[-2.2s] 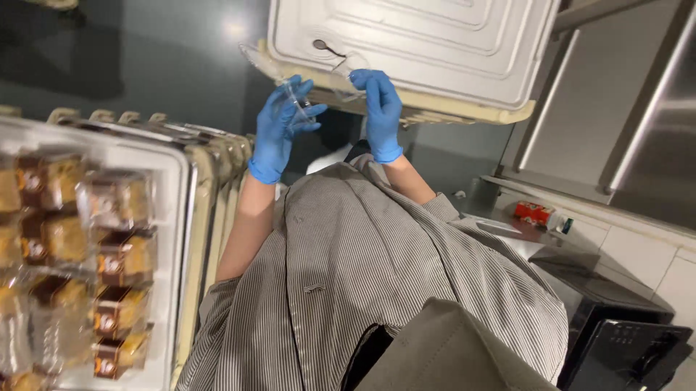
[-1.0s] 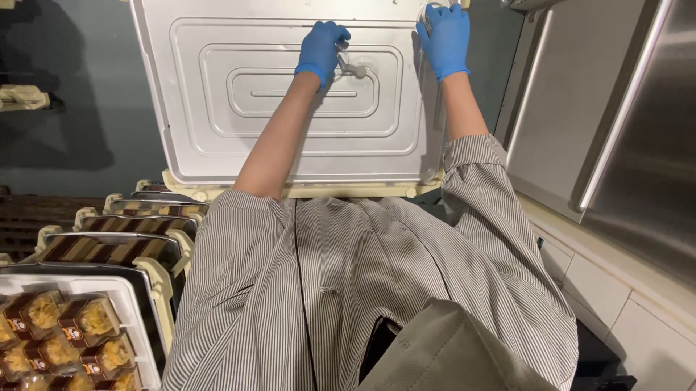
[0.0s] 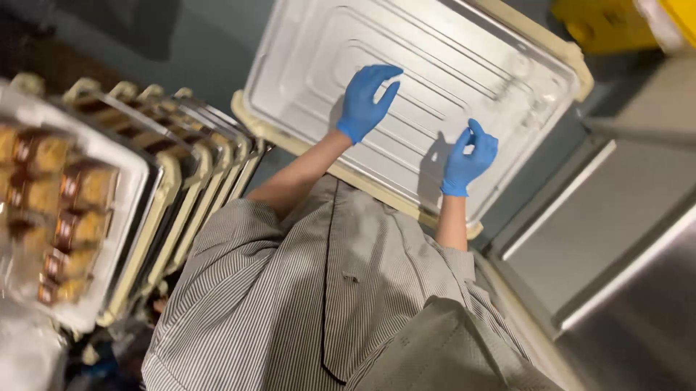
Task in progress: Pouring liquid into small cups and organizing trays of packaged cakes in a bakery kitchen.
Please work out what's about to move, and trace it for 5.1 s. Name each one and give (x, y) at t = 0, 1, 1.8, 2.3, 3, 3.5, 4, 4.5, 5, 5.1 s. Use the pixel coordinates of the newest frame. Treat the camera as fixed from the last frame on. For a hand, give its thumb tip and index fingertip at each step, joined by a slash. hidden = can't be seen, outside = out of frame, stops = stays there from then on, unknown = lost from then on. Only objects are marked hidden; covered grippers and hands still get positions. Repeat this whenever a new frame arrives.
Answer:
stack of clear plastic cups: (11, 247) (11, 247) (11, 247) (11, 247) (34, 261) outside (277, 147) (356, 134) (352, 127) (349, 127)
clear plastic cup with spoon: hidden hidden (423, 95) (493, 72) hidden hidden hidden hidden (482, 80) (482, 80)
left hand: (395, 82)/(398, 69) (46, 298)/(36, 298) outside outside (3, 276)/(18, 269) outside (283, 143)/(266, 104) (361, 119)/(332, 83) (375, 137)/(384, 106) (375, 136)/(385, 103)
right hand: (466, 130)/(468, 121) (46, 179)/(64, 173) (415, 101)/(420, 92) (479, 62)/(504, 63) (10, 239)/(3, 230) (4, 219)/(5, 212) (303, 152)/(302, 143) (418, 121)/(422, 116) (443, 42)/(449, 52) (435, 47)/(441, 61)

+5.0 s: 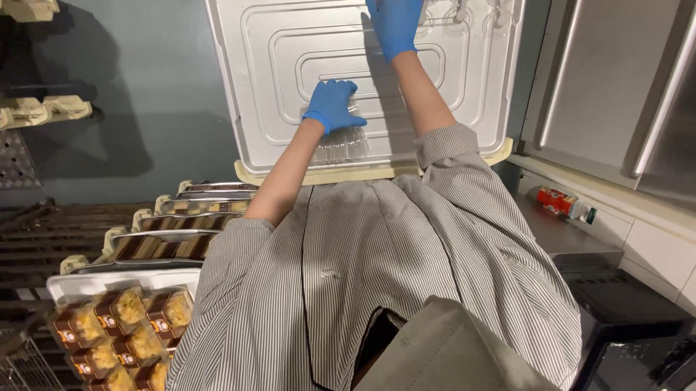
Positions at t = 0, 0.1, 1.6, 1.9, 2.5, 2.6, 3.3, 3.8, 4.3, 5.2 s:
stack of clear plastic cups: (338, 128) (335, 131) (333, 129) (331, 136) (329, 135) (325, 135) (328, 142) stops
clear plastic cup with spoon: hidden hidden hidden (332, 76) (338, 16) stops
clear plastic cup with spoon: hidden hidden hidden hidden hidden hidden (335, 97) (300, 72) (308, 9) (302, 6)
clear plastic cup with spoon: hidden hidden hidden hidden hidden hidden hidden (343, 81) (391, 100) (273, 20)
left hand: (363, 124)/(353, 92) (362, 123)/(352, 89) (357, 99)/(345, 86) (325, 65)/(333, 56) unknown
right hand: (369, 2)/(379, 6) (365, 12)/(378, 20) (362, 107)/(366, 85) (374, 85)/(375, 78) (357, 117)/(357, 115) (345, 122)/(345, 119) (354, 90)/(350, 86) (350, 65)/(345, 63) (397, 93)/(394, 90) (348, 127)/(348, 125)

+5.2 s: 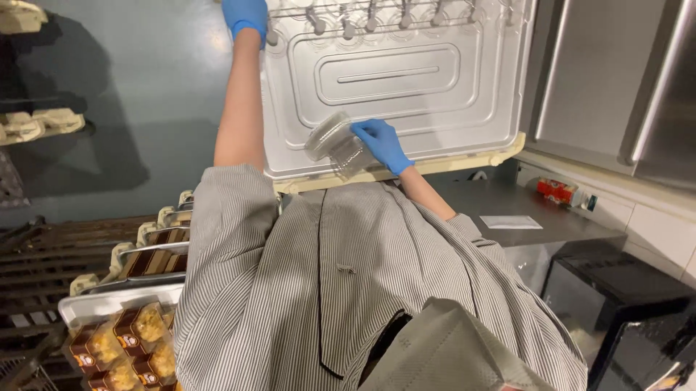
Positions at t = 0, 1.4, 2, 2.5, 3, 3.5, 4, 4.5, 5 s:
clear pitcher of milky liquid: hidden hidden (524, 354) (524, 354) (504, 349) (520, 286) (583, 82) (555, 29) (560, 19)
stack of clear plastic cups: (336, 142) (328, 143) (383, 125) stops
clear plastic cup with spoon: hidden (246, 40) (260, 25) stops
left hand: outside (227, 5)/(227, 9) (322, 78)/(312, 49) (382, 134)/(386, 109) (437, 135)/(454, 104) (443, 137)/(456, 111) (432, 136)/(427, 110) (436, 136)/(428, 109) (442, 135)/(431, 109)
right hand: (355, 129)/(355, 127) (339, 124)/(337, 108) (393, 135)/(396, 125) (504, 280)/(516, 281) (495, 373)/(494, 368) (517, 308)/(506, 305) (605, 98)/(599, 102) (589, 4)/(598, 12) outside

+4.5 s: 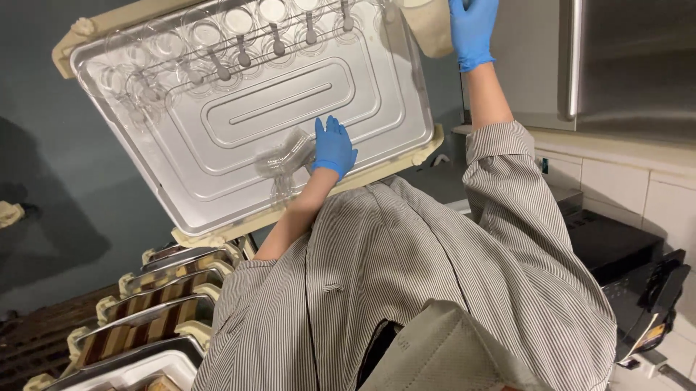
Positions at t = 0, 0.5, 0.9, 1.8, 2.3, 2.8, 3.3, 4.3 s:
clear pitcher of milky liquid: (431, 22) (428, 13) (428, 8) (406, 4) (397, 1) outside (404, 1) outside

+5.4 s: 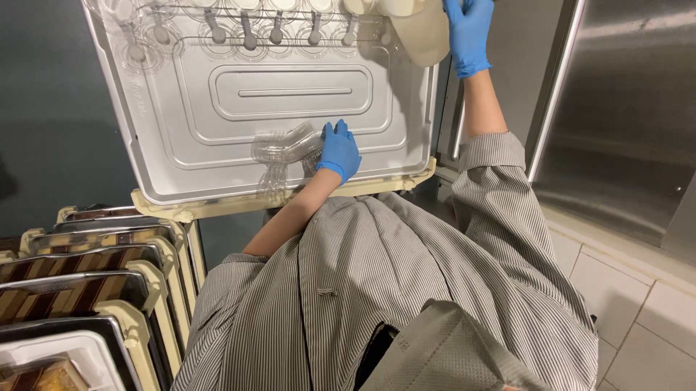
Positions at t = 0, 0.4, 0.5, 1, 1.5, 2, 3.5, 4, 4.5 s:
clear pitcher of milky liquid: (416, 27) (377, 14) (373, 13) (367, 9) (368, 9) (381, 12) outside outside outside
right hand: outside/(452, 6) outside outside outside outside outside outside unknown

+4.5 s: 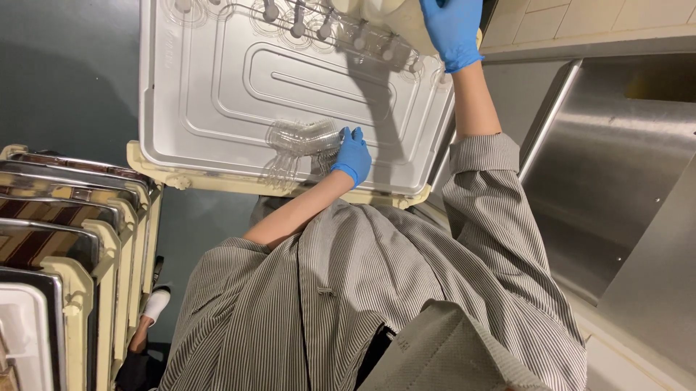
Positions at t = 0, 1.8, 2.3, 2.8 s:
clear pitcher of milky liquid: (399, 18) outside outside hidden
clear plastic cup with spoon: (299, 12) outside outside outside
left hand: (361, 162)/(357, 149) (305, 10)/(294, 3) (257, 53)/(250, 45) (222, 67)/(217, 57)
right hand: outside/(434, 4) outside outside unknown

